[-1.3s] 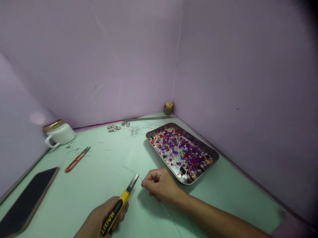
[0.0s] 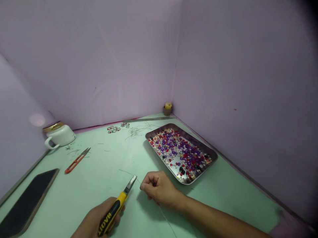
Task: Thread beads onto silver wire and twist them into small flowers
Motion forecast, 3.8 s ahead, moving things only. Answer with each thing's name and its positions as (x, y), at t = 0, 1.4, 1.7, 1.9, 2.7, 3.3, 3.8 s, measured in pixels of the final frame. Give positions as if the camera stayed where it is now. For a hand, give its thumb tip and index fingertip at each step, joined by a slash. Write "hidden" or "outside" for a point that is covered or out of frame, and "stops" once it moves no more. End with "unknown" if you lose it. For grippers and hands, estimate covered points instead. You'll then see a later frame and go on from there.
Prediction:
yellow and black pliers: (117, 206) (107, 200) (80, 181) (88, 183) (77, 196) stops
thin silver wire: (146, 190) (146, 188) (147, 180) (146, 182) (134, 195) (126, 185) (128, 179)
left hand: (118, 225)/(122, 220) (100, 216)/(107, 203) (84, 193)/(86, 185) (95, 186)/(91, 190) (134, 195)/(135, 195) (123, 174)/(123, 178) (125, 177)/(126, 182)
right hand: (142, 187)/(144, 190) (143, 185)/(145, 187) (144, 176)/(145, 179) (143, 176)/(142, 182) (134, 198)/(132, 180) (126, 191)/(129, 179) (133, 176)/(134, 176)

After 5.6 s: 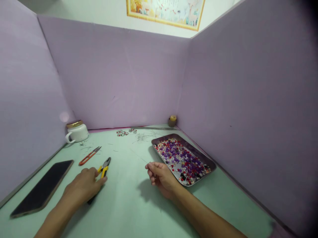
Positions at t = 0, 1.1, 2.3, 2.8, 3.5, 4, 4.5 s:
yellow and black pliers: (100, 175) (128, 186) (127, 183) (123, 181) (125, 182) (116, 178) (83, 164)
left hand: (106, 175)/(98, 177) (125, 205)/(134, 193) (122, 205)/(132, 194) (121, 200)/(131, 187) (121, 205)/(131, 194) (114, 196)/(125, 181) (91, 178)/(91, 167)
right hand: (149, 164)/(147, 168) (148, 167)/(149, 170) (148, 167)/(149, 171) (150, 166)/(151, 169) (149, 167)/(150, 172) (148, 167)/(149, 171) (147, 171)/(149, 174)

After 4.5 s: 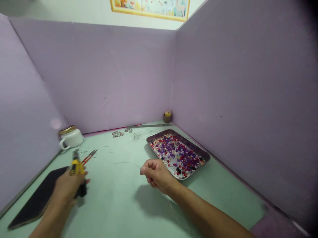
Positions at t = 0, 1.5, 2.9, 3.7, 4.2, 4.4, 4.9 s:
yellow and black pliers: (77, 172) (108, 185) (81, 177) (122, 188) (116, 181) (116, 181) (72, 177)
thin silver wire: (145, 173) (142, 173) (144, 174) (146, 169) (147, 166) (146, 167) (144, 174)
left hand: (86, 184)/(86, 173) (108, 203)/(116, 188) (86, 189)/(91, 173) (120, 209)/(128, 192) (110, 201)/(120, 183) (108, 198)/(119, 181) (77, 190)/(83, 172)
right hand: (141, 170)/(143, 173) (141, 172)/(143, 177) (141, 172)/(144, 176) (143, 165)/(142, 169) (145, 164)/(145, 166) (144, 165)/(143, 167) (141, 170)/(141, 173)

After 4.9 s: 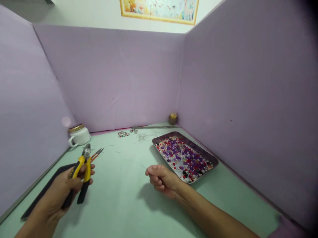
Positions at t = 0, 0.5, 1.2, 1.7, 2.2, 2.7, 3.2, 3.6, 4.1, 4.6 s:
yellow and black pliers: (81, 172) (120, 186) (130, 191) (129, 188) (130, 190) (131, 190) (110, 176) (102, 173) (96, 175) (96, 175)
thin silver wire: (151, 174) (151, 169) (149, 174) (146, 170) (146, 168) (145, 169) (147, 167) (145, 171) (137, 187) (132, 176)
left hand: (86, 185)/(91, 167) (119, 204)/(127, 188) (123, 218)/(134, 203) (122, 210)/(132, 199) (122, 214)/(135, 198) (125, 212)/(135, 201) (112, 180)/(110, 182) (107, 172)/(103, 172) (137, 180)/(137, 186) (125, 174)/(125, 175)
right hand: (148, 170)/(148, 173) (150, 167)/(147, 160) (148, 171)/(145, 161) (146, 170)/(146, 173) (147, 170)/(147, 174) (147, 169)/(147, 173) (148, 168)/(148, 170) (146, 172)/(146, 175) (139, 189)/(140, 192) (139, 181)/(139, 176)

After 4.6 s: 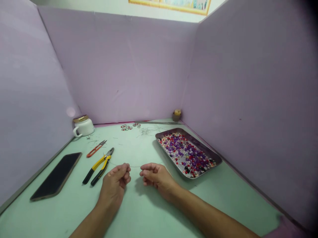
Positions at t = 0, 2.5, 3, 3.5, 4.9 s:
thin silver wire: (136, 167) (137, 162) (137, 159) (139, 161) (141, 166)
left hand: (129, 165)/(128, 166) (135, 162)/(134, 163) (132, 160)/(131, 160) (136, 162)/(136, 163) (139, 165)/(138, 173)

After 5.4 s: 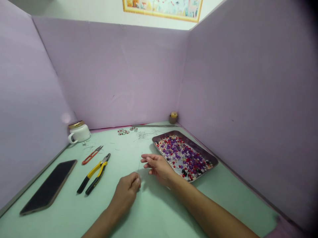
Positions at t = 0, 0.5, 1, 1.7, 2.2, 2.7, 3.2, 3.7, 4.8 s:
thin silver wire: (139, 169) (141, 169) (141, 171) (142, 171) (143, 165) (142, 170) (141, 164) (145, 170) (136, 175)
left hand: (140, 179)/(139, 188) (138, 181)/(137, 189) (138, 182)/(136, 191) (136, 183)/(133, 191) (138, 177)/(138, 178) (137, 178)/(136, 185) (138, 176)/(137, 185) (140, 181)/(137, 188) (134, 174)/(132, 183)
right hand: (145, 157)/(142, 157) (145, 156)/(141, 159) (143, 159)/(140, 162) (147, 156)/(146, 162) (152, 149)/(150, 153) (149, 153)/(147, 158) (135, 172)/(134, 175) (149, 154)/(149, 157) (138, 178)/(132, 177)

